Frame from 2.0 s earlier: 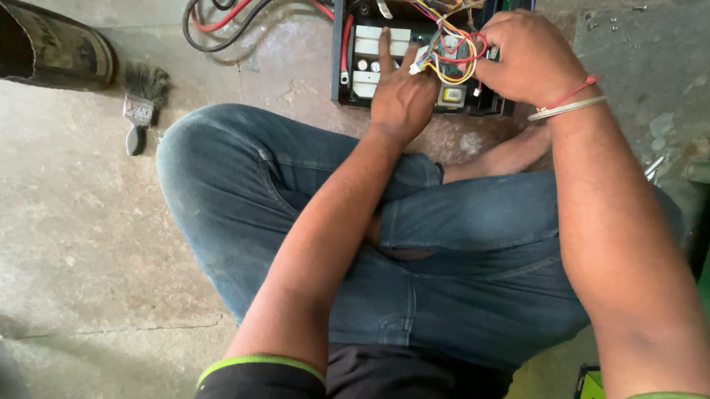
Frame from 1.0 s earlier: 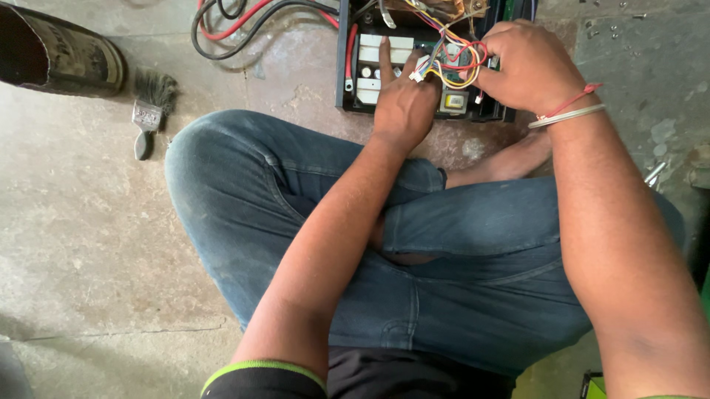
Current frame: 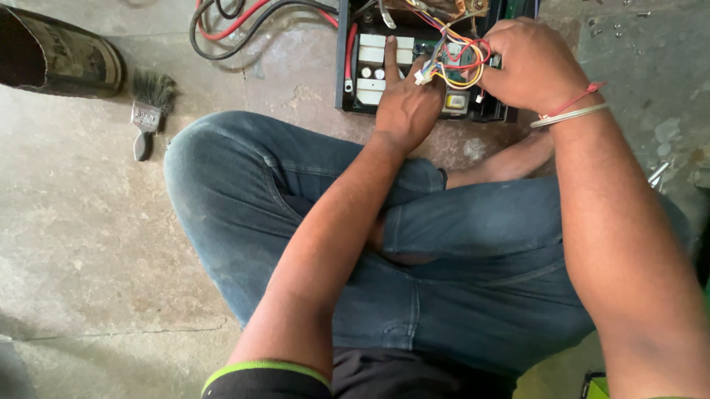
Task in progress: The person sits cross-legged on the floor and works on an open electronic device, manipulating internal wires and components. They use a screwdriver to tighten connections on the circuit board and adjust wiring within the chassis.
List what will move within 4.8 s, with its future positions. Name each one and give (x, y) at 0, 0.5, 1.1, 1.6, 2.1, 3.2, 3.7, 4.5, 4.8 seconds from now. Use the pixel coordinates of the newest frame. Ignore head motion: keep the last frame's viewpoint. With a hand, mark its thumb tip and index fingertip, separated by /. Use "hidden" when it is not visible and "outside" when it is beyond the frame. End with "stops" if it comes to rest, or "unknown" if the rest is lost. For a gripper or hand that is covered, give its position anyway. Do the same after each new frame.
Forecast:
left hand: (434, 88)/(439, 70) (434, 89)/(442, 68) (433, 89)/(436, 75) (429, 88)/(437, 80) (434, 88)/(438, 77) (436, 96)/(445, 70) (448, 99)/(442, 87) (458, 88)/(438, 85) (457, 83)/(444, 80)

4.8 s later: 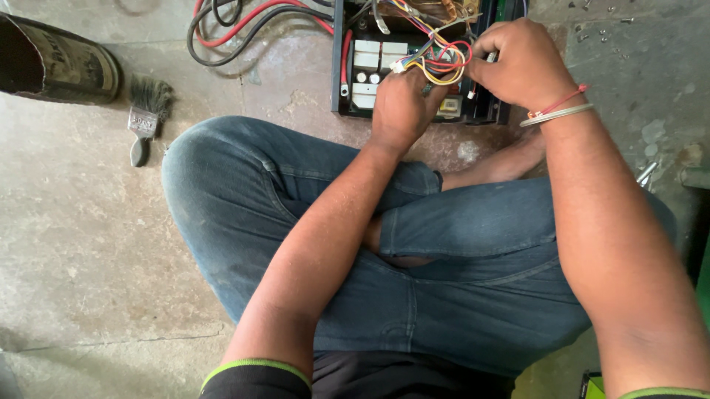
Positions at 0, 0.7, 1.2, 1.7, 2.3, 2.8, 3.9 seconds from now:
left hand: (450, 84)/(437, 81) (448, 87)/(440, 78) (442, 86)/(431, 84) (426, 92)/(428, 94) (421, 99)/(425, 98) (426, 94)/(432, 91) (425, 95)/(435, 88)

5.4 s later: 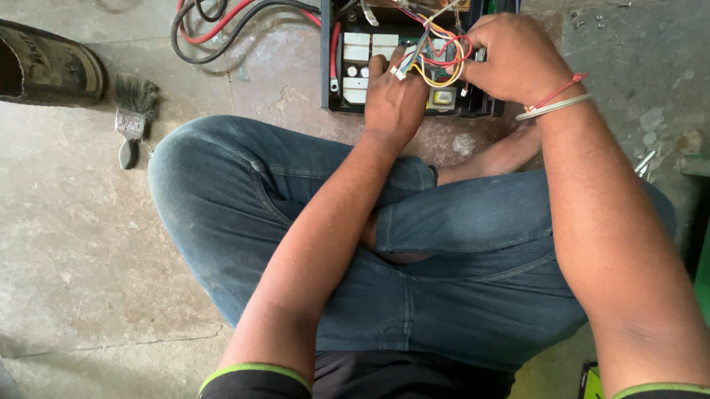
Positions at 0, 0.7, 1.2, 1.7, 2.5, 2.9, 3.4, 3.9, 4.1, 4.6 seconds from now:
right hand: (461, 66)/(466, 55) (456, 67)/(469, 56) (449, 67)/(465, 55) (448, 67)/(464, 54) (447, 73)/(468, 56) stops

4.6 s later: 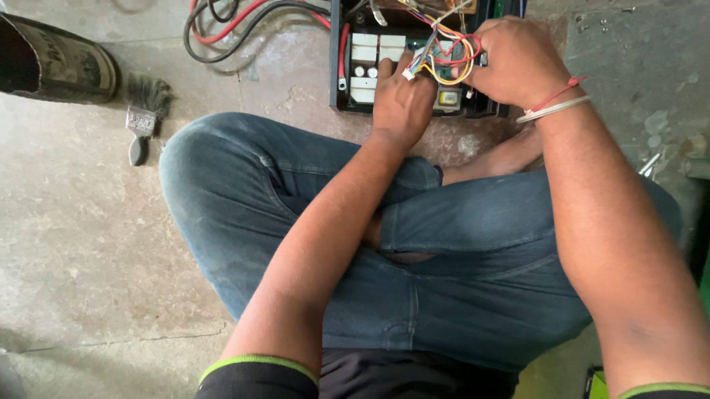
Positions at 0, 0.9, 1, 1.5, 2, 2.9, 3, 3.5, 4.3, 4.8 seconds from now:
left hand: (425, 90)/(427, 93) (425, 114)/(428, 103) (439, 131)/(436, 120) (427, 99)/(415, 121) (428, 91)/(397, 110) (428, 98)/(421, 105) (426, 100)/(420, 106) (428, 99)/(418, 110) (428, 100)/(422, 113) (429, 96)/(424, 112)

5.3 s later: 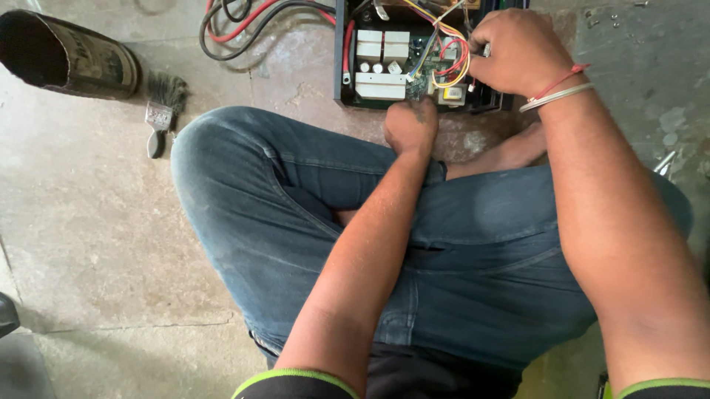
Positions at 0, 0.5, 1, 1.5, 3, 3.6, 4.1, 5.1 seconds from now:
bundle of red, yellow and grey wires with white connectors: (450, 59) (448, 62) (448, 59) (433, 62) (427, 70) stops
left hand: (427, 97)/(420, 111) (427, 96)/(424, 114) (447, 104)/(435, 118) (427, 95)/(425, 91) (423, 102)/(422, 95) (422, 99)/(423, 91) (422, 93)/(419, 93) (424, 129)/(422, 102)
right hand: (470, 64)/(479, 54) (466, 69)/(475, 57) (461, 67)/(473, 54) (447, 66)/(458, 61) (449, 67)/(448, 67) (459, 63)/(455, 67) (454, 67)/(454, 67) (455, 68)/(454, 69)

